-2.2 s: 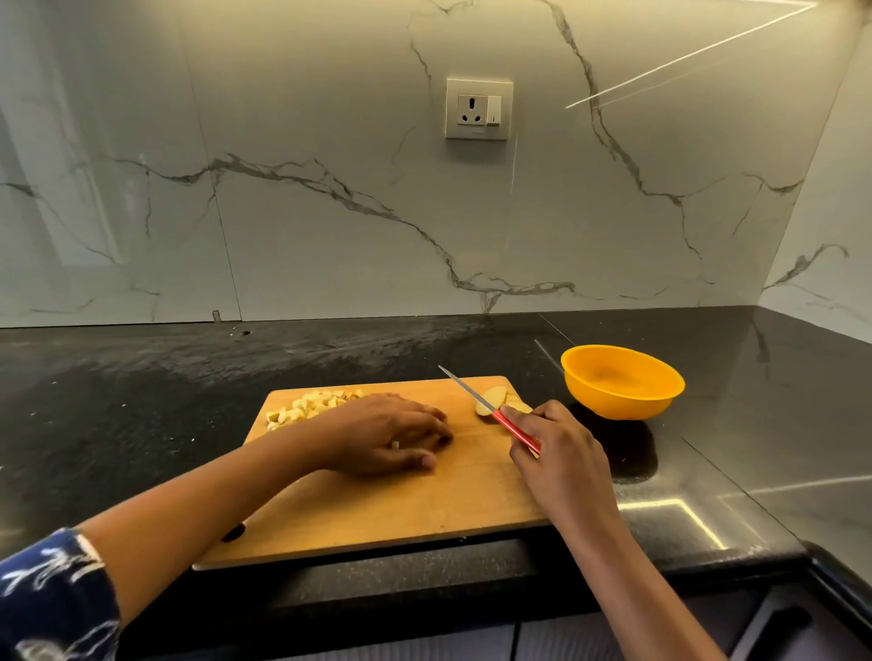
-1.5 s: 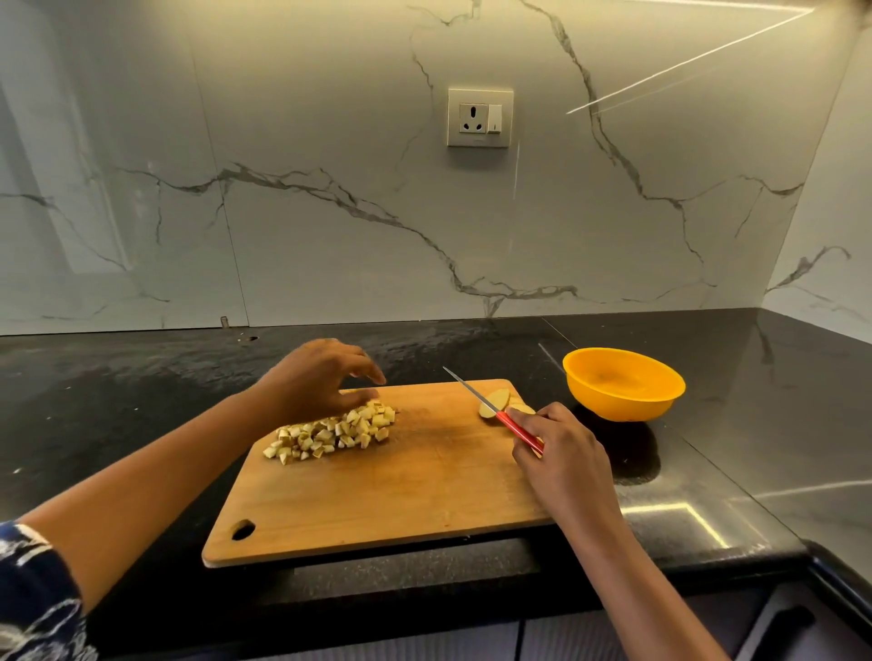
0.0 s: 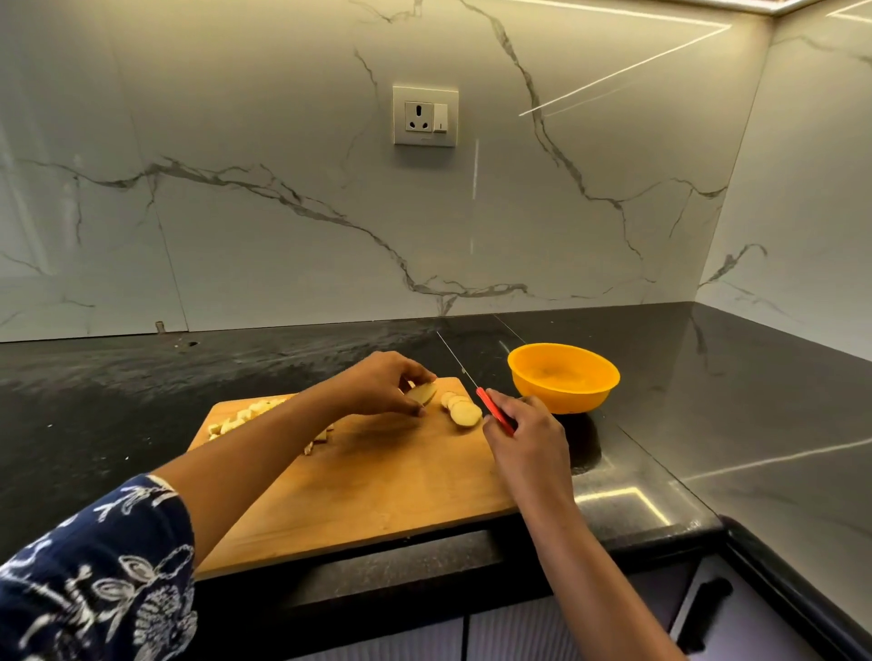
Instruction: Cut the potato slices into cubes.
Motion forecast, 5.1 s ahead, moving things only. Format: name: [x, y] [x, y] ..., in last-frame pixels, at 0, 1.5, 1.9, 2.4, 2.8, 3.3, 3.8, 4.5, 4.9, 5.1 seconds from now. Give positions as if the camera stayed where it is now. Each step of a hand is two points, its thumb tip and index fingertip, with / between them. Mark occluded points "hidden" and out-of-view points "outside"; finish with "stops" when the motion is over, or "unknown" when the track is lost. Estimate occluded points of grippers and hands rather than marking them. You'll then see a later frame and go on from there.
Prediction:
red-handled knife: [478, 388] [412, 435] [392, 441] [382, 432] [383, 436] [387, 448] [403, 467] [384, 450] [389, 469] [387, 467]
large round potato slice: [421, 394] [366, 435] [365, 433] [363, 433] [367, 439] [370, 440] [369, 443] stops
left hand: [425, 410]/[437, 377] [355, 454]/[372, 432] [343, 473]/[374, 435] [344, 478]/[374, 437] [348, 481]/[379, 441] [350, 482]/[379, 442] [349, 485]/[378, 444] [348, 485]/[375, 440] [347, 484]/[375, 440] [346, 474]/[369, 443]
right hand: [487, 406]/[495, 374] [420, 438]/[420, 402] [398, 444]/[392, 399] [381, 445]/[377, 399] [387, 461]/[377, 409] [393, 477]/[384, 423] [409, 477]/[402, 425] [389, 464]/[383, 416] [399, 503]/[383, 441] [391, 482]/[382, 428]

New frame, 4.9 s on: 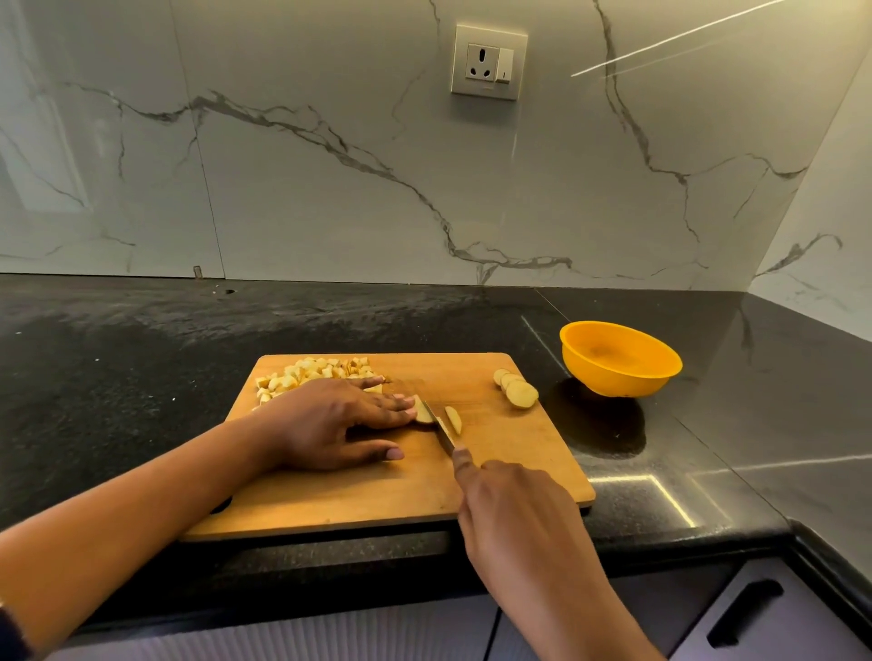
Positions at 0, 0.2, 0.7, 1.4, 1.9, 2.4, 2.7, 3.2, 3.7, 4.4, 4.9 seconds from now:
red-handled knife: [446, 436] [444, 434] [433, 421] [436, 446] [484, 346] [487, 340] [487, 343] [488, 343] [490, 343] [491, 344] [487, 357]
left hand: [400, 447]/[424, 405] [400, 436]/[418, 408] [399, 435]/[415, 411] [400, 438]/[418, 409] [405, 419]/[422, 390] [458, 432]/[474, 410] [461, 429]/[463, 397] [452, 421]/[458, 397] [418, 434]/[452, 392] [430, 415]/[428, 391] [417, 427]/[422, 378]
right hand: [455, 472]/[439, 408] [449, 450]/[439, 394] [432, 433]/[428, 380] [441, 482]/[432, 415] [491, 358]/[494, 320] [490, 354]/[501, 320] [491, 355]/[502, 322] [493, 356]/[503, 323] [494, 357]/[506, 324] [495, 356]/[506, 324] [492, 367]/[501, 334]

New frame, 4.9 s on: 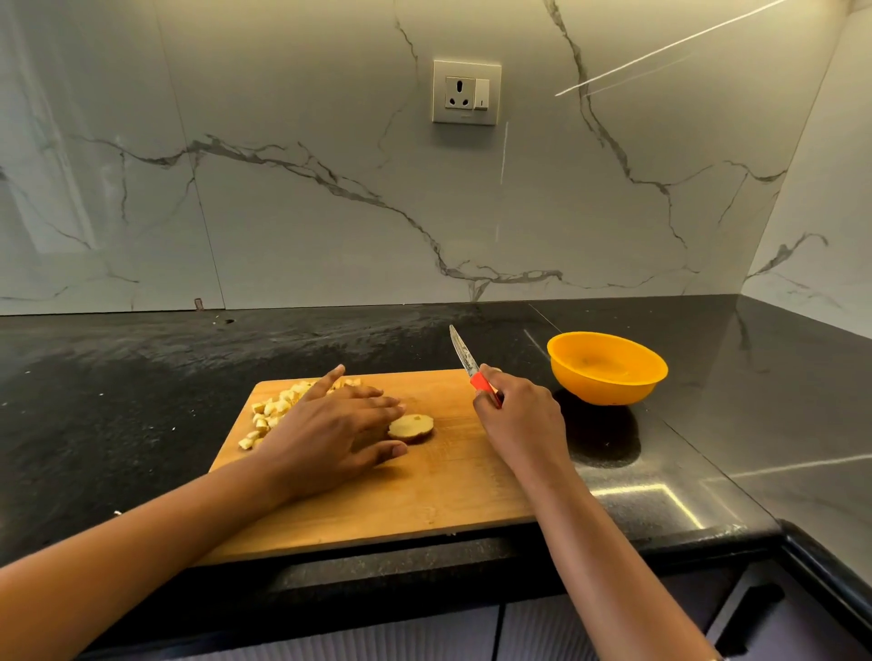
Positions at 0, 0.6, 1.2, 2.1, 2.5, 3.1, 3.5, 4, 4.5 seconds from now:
red-handled knife: [474, 372] [474, 374] [473, 374] [470, 439] [454, 441] [464, 412] [461, 409] [439, 434] [464, 425]
left hand: [403, 444]/[411, 396] [391, 414]/[386, 394] [342, 386]/[351, 363] [393, 428]/[407, 404] [397, 427]/[411, 406] [404, 430]/[416, 410] [400, 433]/[407, 405] [391, 435]/[409, 411] [384, 463]/[416, 420]
right hand: [479, 382]/[486, 349] [477, 382]/[486, 349] [475, 385]/[486, 352] [469, 445]/[467, 402] [450, 448]/[454, 399] [470, 421]/[474, 379] [465, 419]/[469, 377] [439, 441]/[441, 392] [459, 430]/[460, 382]

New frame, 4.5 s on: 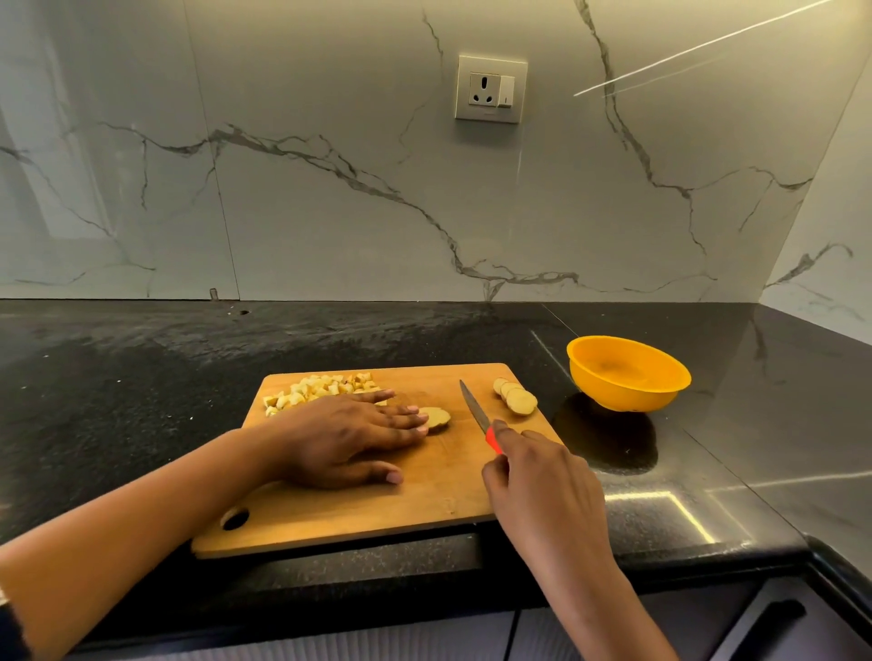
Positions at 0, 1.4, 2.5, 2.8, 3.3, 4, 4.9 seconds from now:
red-handled knife: [486, 427] [448, 430] [448, 434] [433, 416] [446, 434] [424, 418] [415, 423]
left hand: [404, 462]/[436, 420] [404, 460]/[434, 419] [398, 459]/[430, 419] [399, 459]/[430, 419] [394, 461]/[426, 423] [396, 461]/[428, 418] [385, 462]/[416, 420]
right hand: [482, 431]/[483, 383] [451, 459]/[447, 399] [448, 446]/[444, 391] [429, 439]/[430, 393] [446, 442]/[445, 395] [419, 447]/[417, 408] [413, 454]/[414, 406]

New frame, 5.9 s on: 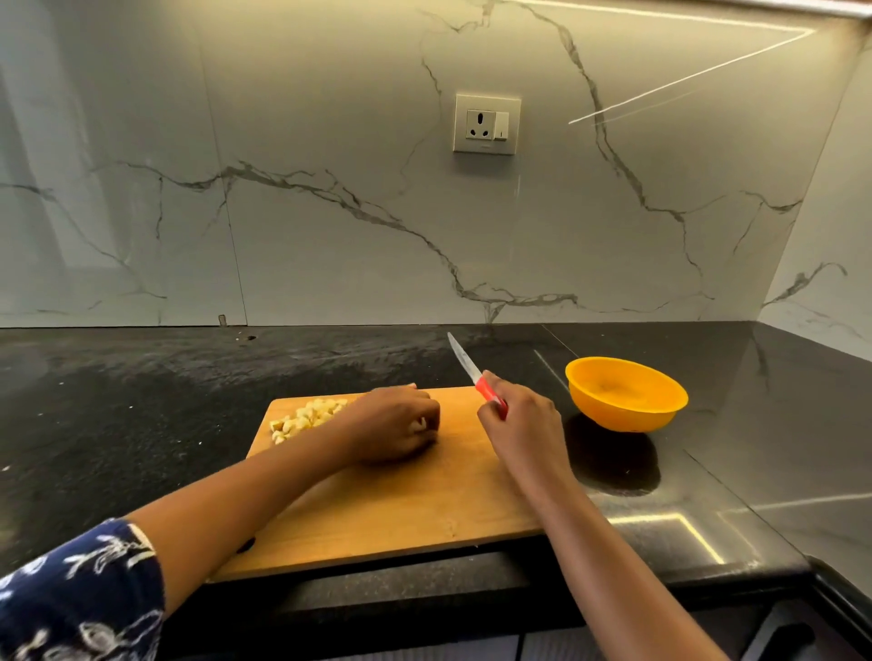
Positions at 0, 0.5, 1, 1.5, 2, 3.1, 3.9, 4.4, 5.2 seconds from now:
red-handled knife: [477, 377] [475, 384] [504, 370] [555, 365] [551, 365] [510, 388] [497, 398] [490, 424] [489, 450]
round potato slice: [520, 424] [520, 424] [520, 424] [520, 424] [520, 420] [436, 444] [436, 444] [442, 441] [450, 439]
left hand: [438, 433]/[440, 427] [367, 397]/[379, 394] [420, 403]/[410, 398] [487, 414]/[505, 376] [523, 431]/[533, 408] [404, 439]/[431, 427] [318, 459]/[330, 435] [426, 480]/[449, 434] [415, 475]/[448, 436]
right hand: [485, 395]/[487, 358] [481, 399]/[482, 365] [510, 388]/[519, 354] [561, 386]/[566, 356] [555, 386]/[562, 355] [516, 403]/[523, 367] [505, 412]/[506, 375] [497, 437]/[496, 396] [494, 460]/[487, 406]

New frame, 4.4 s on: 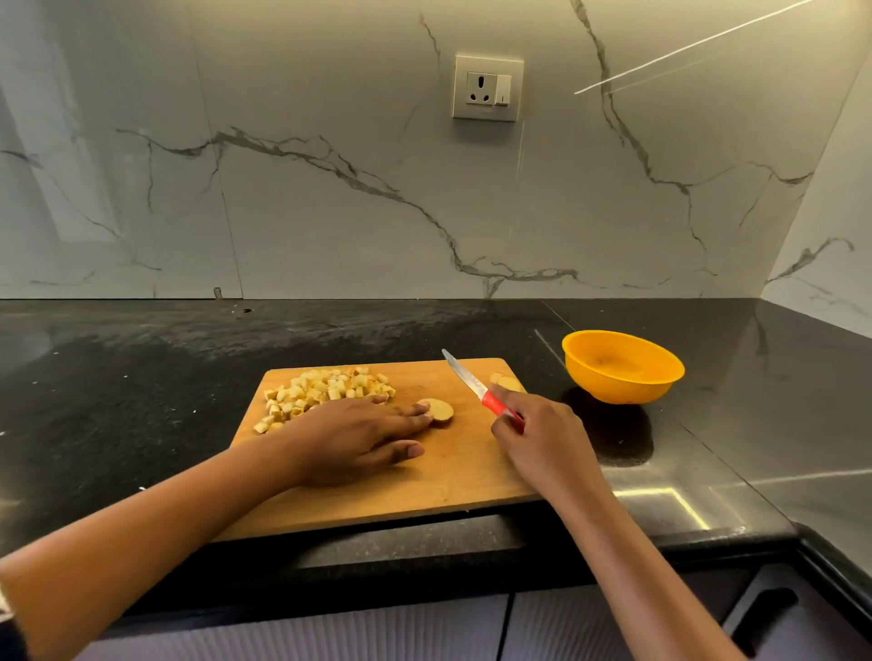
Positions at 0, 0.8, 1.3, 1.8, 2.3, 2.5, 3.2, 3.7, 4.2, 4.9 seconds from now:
red-handled knife: [484, 394] [481, 418] [476, 421] [468, 423] [469, 415] [466, 417] [462, 427] [470, 428] [451, 421] [474, 463]
right hand: [491, 407]/[490, 366] [486, 427]/[481, 375] [482, 437]/[468, 389] [474, 437]/[460, 386] [473, 424]/[464, 376] [472, 429]/[460, 378] [468, 447]/[455, 391] [475, 437]/[463, 385] [457, 433]/[448, 378] [483, 477]/[465, 415]

